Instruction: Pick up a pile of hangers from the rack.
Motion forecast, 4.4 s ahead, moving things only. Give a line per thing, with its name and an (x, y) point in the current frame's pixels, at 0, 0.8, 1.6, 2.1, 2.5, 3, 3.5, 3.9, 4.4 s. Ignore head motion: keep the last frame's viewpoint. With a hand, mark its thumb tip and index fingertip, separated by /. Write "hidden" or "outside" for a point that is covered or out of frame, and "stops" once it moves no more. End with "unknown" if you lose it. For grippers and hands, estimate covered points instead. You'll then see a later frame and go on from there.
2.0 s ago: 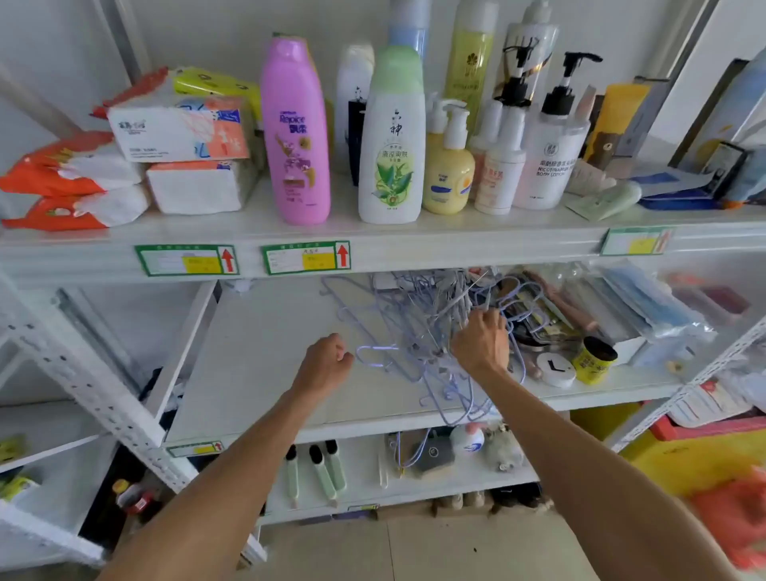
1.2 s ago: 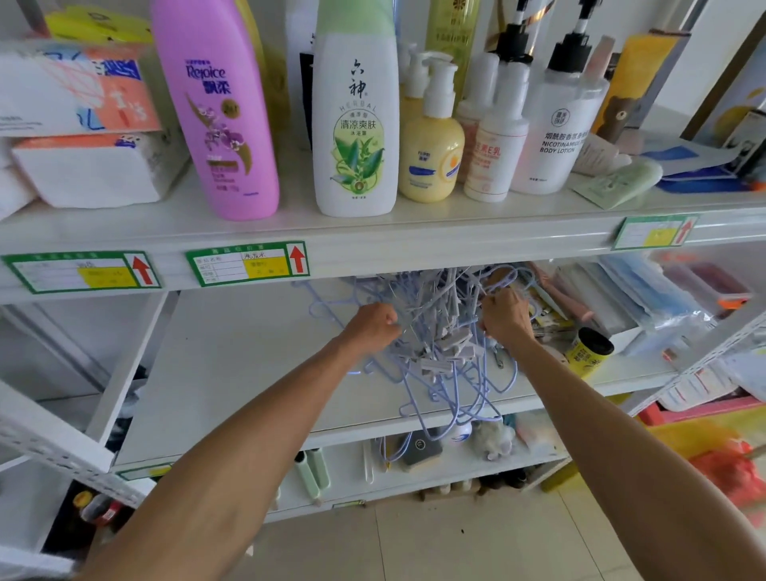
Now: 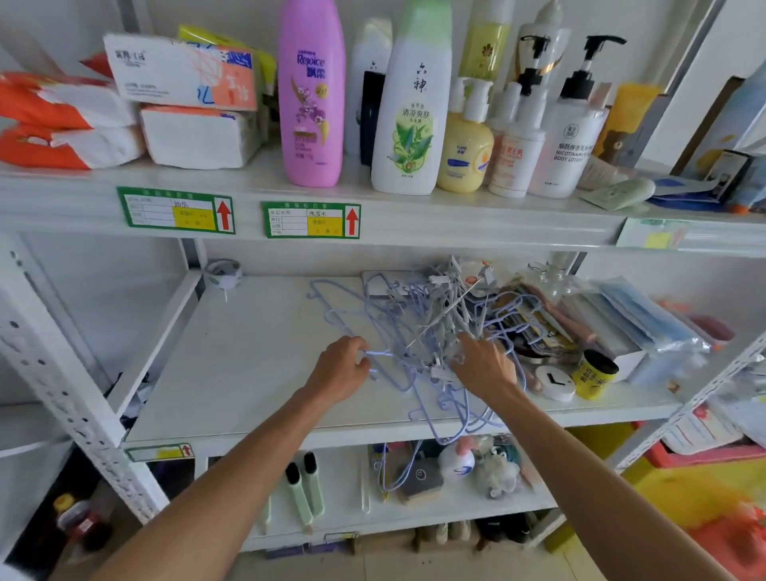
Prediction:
metal hanger with white clips: hidden hidden hidden hidden hidden (445, 304) (441, 301) (447, 300) (422, 319)
left hand: (364, 358)/(365, 350) (355, 373)/(346, 353) (374, 376)/(368, 359) (369, 352)/(366, 336) (356, 357)/(361, 349) (387, 352)/(375, 344) (399, 350)/(389, 338) (402, 347)/(387, 332) (386, 334)/(399, 331)
right hand: (456, 359)/(462, 336) (463, 347)/(479, 349) (453, 345)/(461, 358) (473, 320)/(474, 320) (445, 290)/(455, 297) (466, 288)/(463, 287) (448, 300)/(448, 288) (466, 290)/(463, 290) (441, 304)/(438, 304)

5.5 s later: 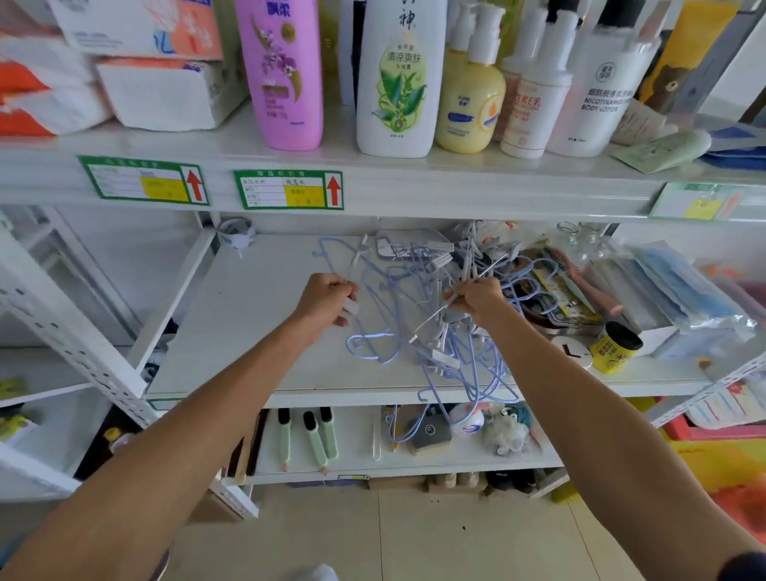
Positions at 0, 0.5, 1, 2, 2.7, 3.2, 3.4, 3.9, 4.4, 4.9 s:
tangled pile of hangers: (457, 314) (443, 308) (439, 309) (455, 310) stops
metal hanger with white clips: (356, 278) (189, 328) (199, 321) stops
left hand: (351, 287)/(359, 293) (181, 361)/(182, 368) (199, 359)/(186, 360) (388, 335)/(362, 318) (398, 292)/(398, 290) (410, 312)/(413, 311) (417, 324)/(413, 314) (425, 315)/(413, 319) (416, 327)/(412, 320) (431, 314)/(422, 313)
right hand: (456, 290)/(462, 289) (447, 304)/(450, 302) (446, 304)/(446, 308) (465, 279)/(460, 280) (446, 275)/(451, 276) (453, 301)/(462, 301) (448, 311)/(461, 309) (459, 302)/(464, 312) (461, 275)/(463, 287) (478, 286)/(473, 292)

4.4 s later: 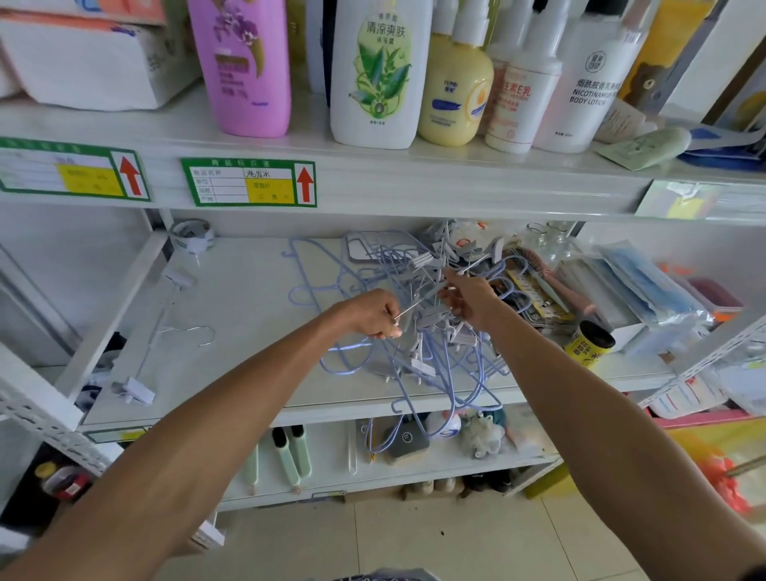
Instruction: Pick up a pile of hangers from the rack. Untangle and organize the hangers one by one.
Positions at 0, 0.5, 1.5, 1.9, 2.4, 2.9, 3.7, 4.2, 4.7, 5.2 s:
tangled pile of hangers: (440, 321) (437, 321) (437, 322) (442, 322) (445, 322) (445, 323) (429, 310) stops
metal hanger with white clips: hidden hidden hidden hidden (481, 268) (479, 285) (278, 294) (161, 316) (150, 308) (143, 318)
left hand: (397, 334)/(393, 326) (412, 318)/(402, 317) (412, 313)/(415, 312) (420, 308)/(417, 303) (409, 288)/(410, 286) (404, 308)/(396, 300) (216, 273)/(226, 286) (196, 307)/(210, 306) (137, 283)/(135, 304) (158, 323)/(153, 333)
right hand: (442, 278)/(444, 290) (459, 289)/(454, 295) (456, 278)/(454, 292) (465, 267)/(469, 278) (478, 253)/(474, 270) (475, 271)/(466, 284) (265, 268)/(267, 288) (187, 275)/(189, 283) (199, 290)/(179, 296) (209, 317)/(206, 316)

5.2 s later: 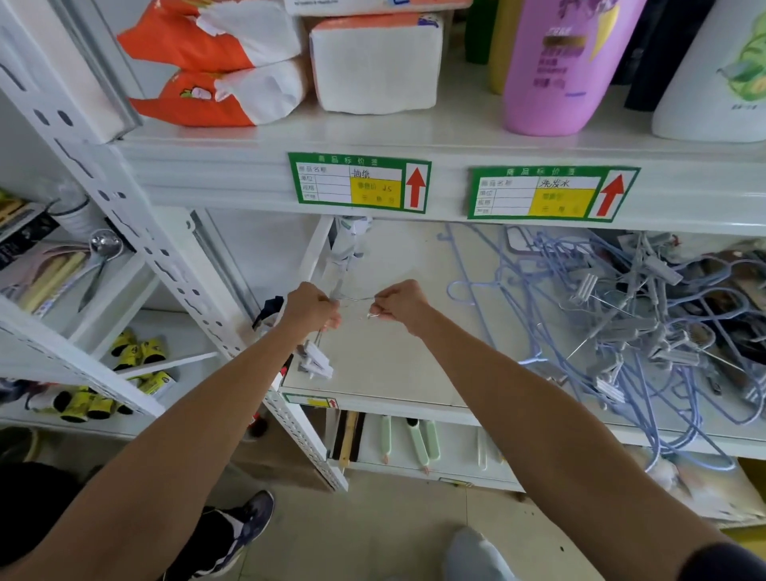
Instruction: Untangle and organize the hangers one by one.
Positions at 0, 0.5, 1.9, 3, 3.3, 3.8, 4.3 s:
metal hanger with white clips: (328, 300) (338, 300) (326, 317) (329, 328) (336, 320) (336, 314) (333, 307)
left hand: (339, 305)/(335, 314) (339, 305)/(334, 321) (335, 318)/(323, 328) (334, 343)/(330, 329) (330, 335)/(332, 320) (327, 336)/(328, 327) (331, 330)/(315, 315)
right hand: (379, 304)/(378, 303) (383, 301)/(376, 297) (371, 319)/(369, 319) (523, 301)/(519, 310) (609, 303)/(602, 317) (610, 290)/(599, 300) (678, 298)/(667, 310)

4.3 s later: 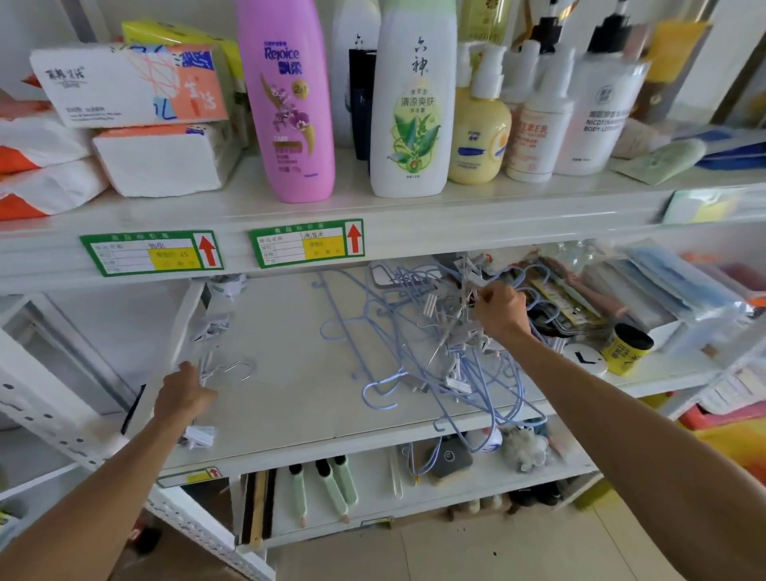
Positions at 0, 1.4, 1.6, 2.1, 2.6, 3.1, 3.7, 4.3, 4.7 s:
metal hanger with white clips: hidden hidden hidden (454, 327) (435, 306) (436, 311) (416, 301) (365, 320) (327, 312)
left hand: (210, 396)/(190, 385) (465, 342)/(463, 318) (446, 335)/(426, 308) (447, 350)/(438, 355) (428, 334)/(431, 331) (431, 339)/(431, 331) (424, 330)/(419, 322) (401, 341)/(392, 323) (317, 345)/(323, 349)
right hand: (486, 301)/(482, 311) (504, 320)/(503, 325) (499, 320)/(503, 330) (480, 323)/(469, 321) (476, 316)/(482, 331) (460, 289)/(457, 302) (471, 296)/(460, 288) (421, 336)/(423, 331) (356, 350)/(364, 361)

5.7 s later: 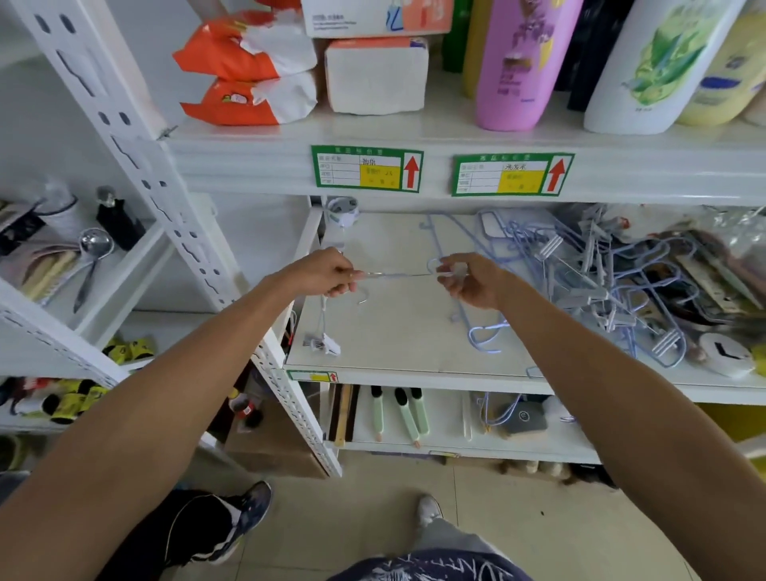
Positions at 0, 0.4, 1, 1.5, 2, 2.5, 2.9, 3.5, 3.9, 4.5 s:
tangled pile of hangers: (589, 287) (589, 287) (589, 287) (589, 287) (589, 287) (589, 287) (589, 287) (587, 310) (587, 308) (597, 308)
metal hanger with white clips: (389, 274) (368, 262) (330, 287) stops
left hand: (362, 275)/(352, 292) (350, 282)/(345, 285) (331, 302)/(322, 308) (326, 299)/(322, 301) (325, 302)/(320, 296) (335, 301)/(321, 287) (421, 287)/(407, 271) (548, 299)/(548, 296) (576, 297)/(569, 299) (630, 294)/(625, 283)
right hand: (438, 266)/(441, 268) (390, 241)/(385, 276) (371, 280)/(369, 281) (365, 288)/(361, 285) (364, 286)/(369, 289) (397, 282)/(399, 283) (513, 295)/(510, 286) (608, 301)/(608, 295) (635, 291)/(629, 286) (636, 281)/(634, 283)

